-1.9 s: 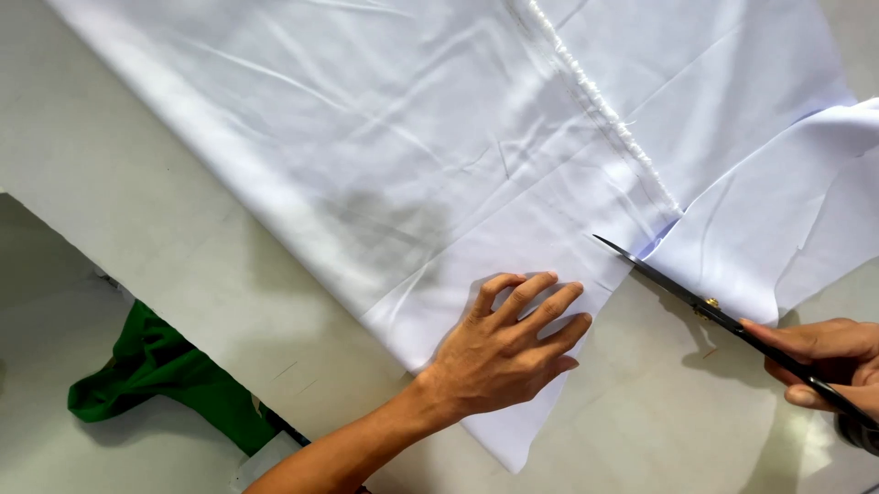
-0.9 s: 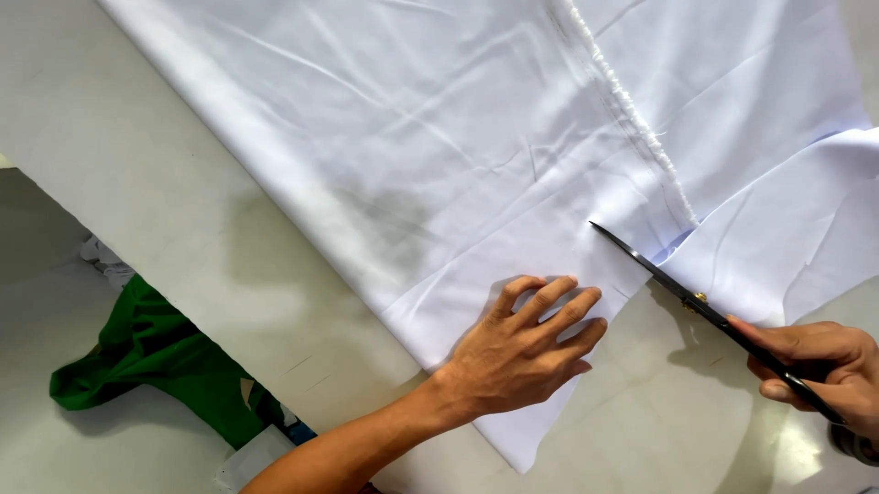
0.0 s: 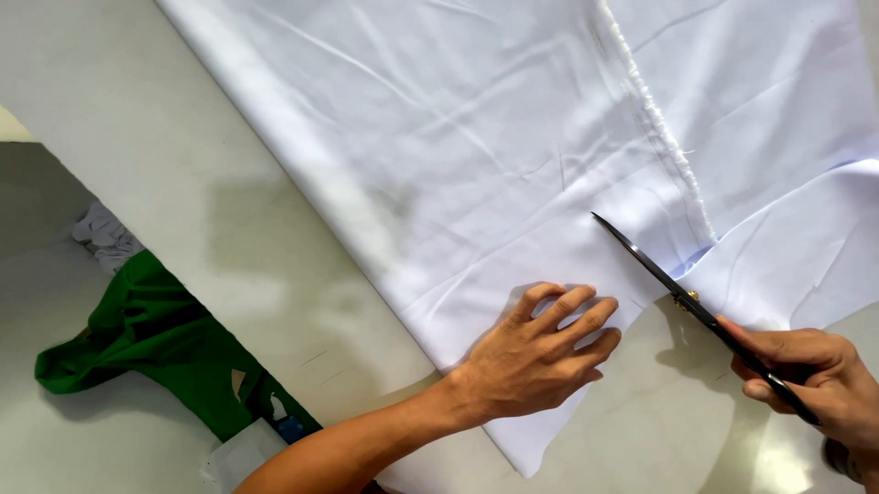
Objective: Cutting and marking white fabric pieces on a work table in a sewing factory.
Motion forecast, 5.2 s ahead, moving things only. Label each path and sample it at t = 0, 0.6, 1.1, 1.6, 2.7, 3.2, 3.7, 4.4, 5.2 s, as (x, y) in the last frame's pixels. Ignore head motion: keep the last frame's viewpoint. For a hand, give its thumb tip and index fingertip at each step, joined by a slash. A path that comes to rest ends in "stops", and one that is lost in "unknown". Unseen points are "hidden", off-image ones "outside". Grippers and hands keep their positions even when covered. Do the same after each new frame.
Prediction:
black tailor's scissors: (700, 312) (695, 298) (691, 292) (686, 287) (716, 398) (649, 409) (577, 422) (554, 390) (548, 344)
large white fabric sheet: (522, 151) (522, 151) (522, 151) (522, 151) (522, 151) (442, 7) outside outside outside
left hand: (599, 359)/(604, 334) (598, 356)/(600, 335) (597, 356)/(599, 334) (597, 360)/(598, 336) (580, 423)/(599, 375) (528, 421)/(535, 434) (348, 350)/(337, 333) (562, 222)/(556, 197) (463, 174)/(530, 194)
right hand: (745, 389)/(722, 321) (739, 373)/(713, 303) (739, 371)/(713, 301) (732, 364)/(707, 296) (746, 486)/(727, 422) unknown

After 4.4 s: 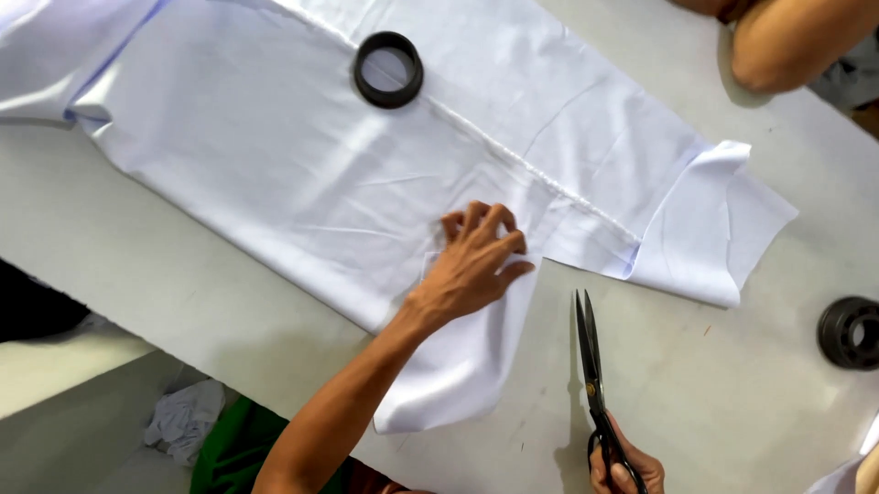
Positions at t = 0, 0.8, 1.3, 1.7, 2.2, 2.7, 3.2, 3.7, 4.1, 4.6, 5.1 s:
black tailor's scissors: (596, 397) (571, 360) (577, 356) (590, 355) (576, 349) (575, 346) (576, 342) (583, 342) (588, 339) (589, 334) (588, 330)
large white fabric sheet: (364, 158) (376, 161) (377, 169) (381, 171) (379, 175) stops
left hand: (531, 271)/(519, 256) (454, 268)/(500, 263) (505, 274)/(476, 266) (490, 269)/(495, 256) (497, 269)/(494, 254) (497, 270)/(494, 253) (498, 269)/(494, 253) (493, 266)/(492, 252) stops
right hand: (613, 462)/(609, 416) (593, 421)/(586, 373) (596, 419)/(593, 368) (604, 423)/(604, 371) (582, 417)/(591, 362) (582, 416)/(590, 360) (581, 411)/(591, 357) (592, 414)/(599, 357) (601, 406)/(606, 353) (605, 404)/(605, 347) (603, 399)/(605, 343)

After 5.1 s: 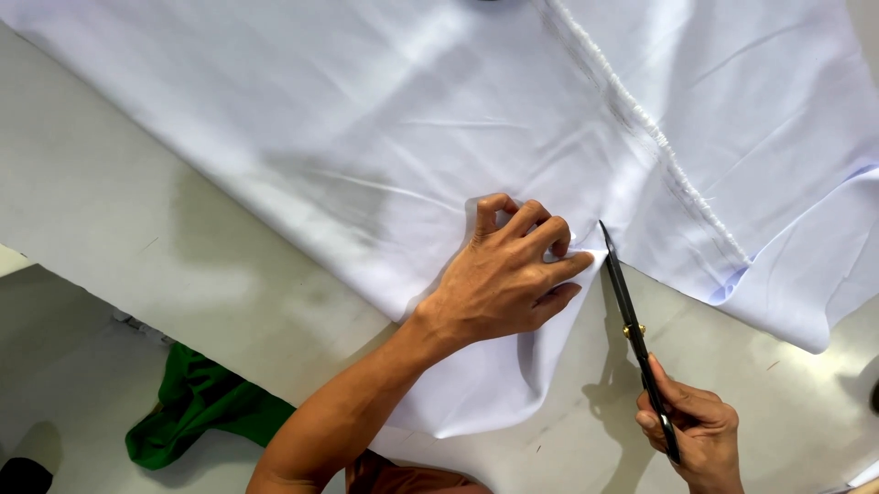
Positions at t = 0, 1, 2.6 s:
large white fabric sheet: (446, 123) (449, 118) (412, 7)
left hand: (572, 272)/(576, 264) (571, 275)/(573, 266) outside

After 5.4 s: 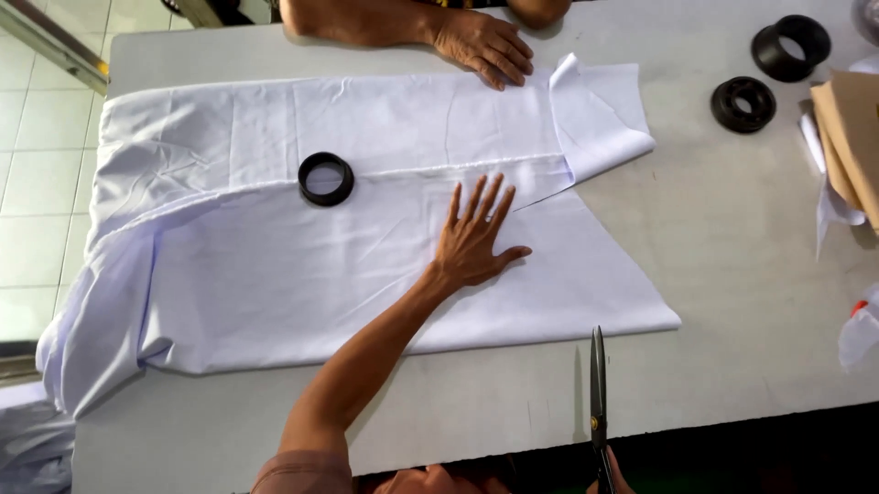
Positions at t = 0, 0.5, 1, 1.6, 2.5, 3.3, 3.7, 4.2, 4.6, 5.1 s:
black tailor's scissors: hidden hidden (522, 473) (506, 425) (506, 422) (505, 404) (502, 377) (500, 371) (500, 354) (498, 338)
left hand: (533, 251)/(513, 187) (466, 327)/(456, 292) (462, 317)/(455, 285) (466, 319)/(452, 286) (465, 319)/(451, 285) (463, 319)/(451, 286) (463, 317)/(449, 285) stops

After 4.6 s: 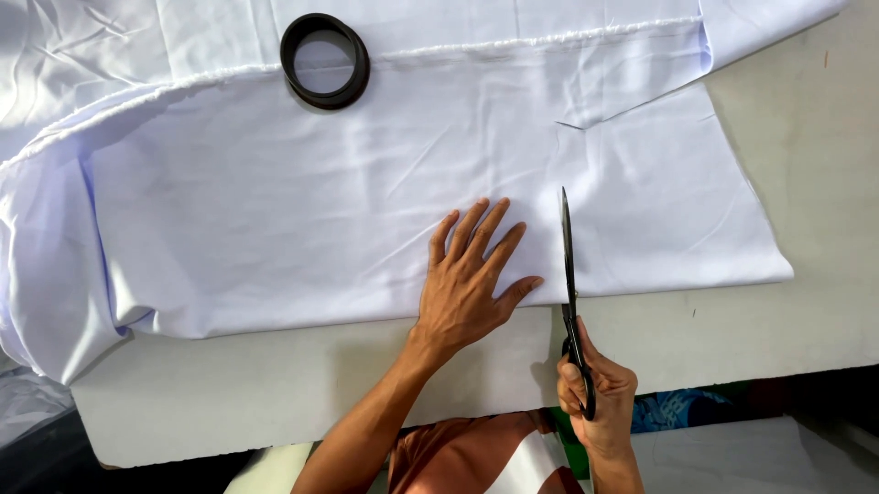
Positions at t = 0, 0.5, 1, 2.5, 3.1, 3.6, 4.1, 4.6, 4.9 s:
black tailor's scissors: (571, 302) (574, 288) (570, 276) (570, 242) (570, 235) (570, 238) (624, 287) (719, 281) (806, 310)
small folded white fabric piece: (670, 206) (670, 206) (670, 206) (670, 206) (670, 206) (670, 206) (670, 206) (668, 222) (710, 237)
left hand: (542, 276)/(524, 228) (541, 277)/(521, 227) (540, 276)/(520, 226) (539, 275)/(518, 225) (539, 275)/(517, 227) (539, 277)/(519, 228) (552, 264)/(536, 222) (623, 281)/(634, 223) (668, 317)/(671, 255)
right hand: (565, 368)/(578, 321) (578, 352)/(581, 304) (565, 345)/(579, 296) (570, 308)/(582, 261) (572, 300)/(583, 253) (568, 301)/(581, 253) (627, 350)/(634, 302) (704, 347)/(718, 296) (777, 372)/(799, 326)

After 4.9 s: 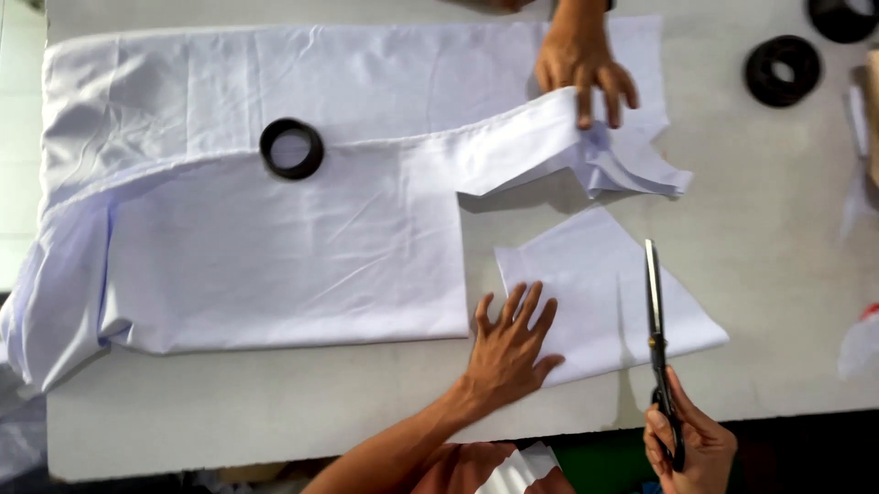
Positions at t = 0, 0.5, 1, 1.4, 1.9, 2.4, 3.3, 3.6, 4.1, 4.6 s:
black tailor's scissors: (658, 350) (752, 434) (832, 335) (809, 290) (828, 296) (807, 300) (524, 331) (473, 279) (452, 243) (453, 245)
large white fabric sheet: (302, 192) (302, 192) (302, 192) (302, 192) (302, 192) (302, 192) (292, 200) (285, 203) (277, 197) (278, 198)
small folded white fabric piece: (602, 295) (605, 316) (621, 318) (613, 316) stops
left hand: (559, 360)/(551, 303) (589, 425)/(587, 387) (566, 362)/(555, 351) (536, 352)/(527, 347) (531, 351)/(524, 344) (534, 358)/(529, 351) (531, 168)/(522, 156) (527, 166)/(518, 154) (523, 167)/(520, 160) (524, 163)/(513, 149)
right hand: (650, 412)/(670, 371) (706, 456)/(748, 447) (794, 373)/(824, 358) (776, 339)/(797, 312) (732, 321)/(745, 297) (779, 352)/(811, 308) (509, 384)/(536, 336) (455, 337)/(485, 289) (426, 297)/(459, 255) (428, 297)/(457, 257)

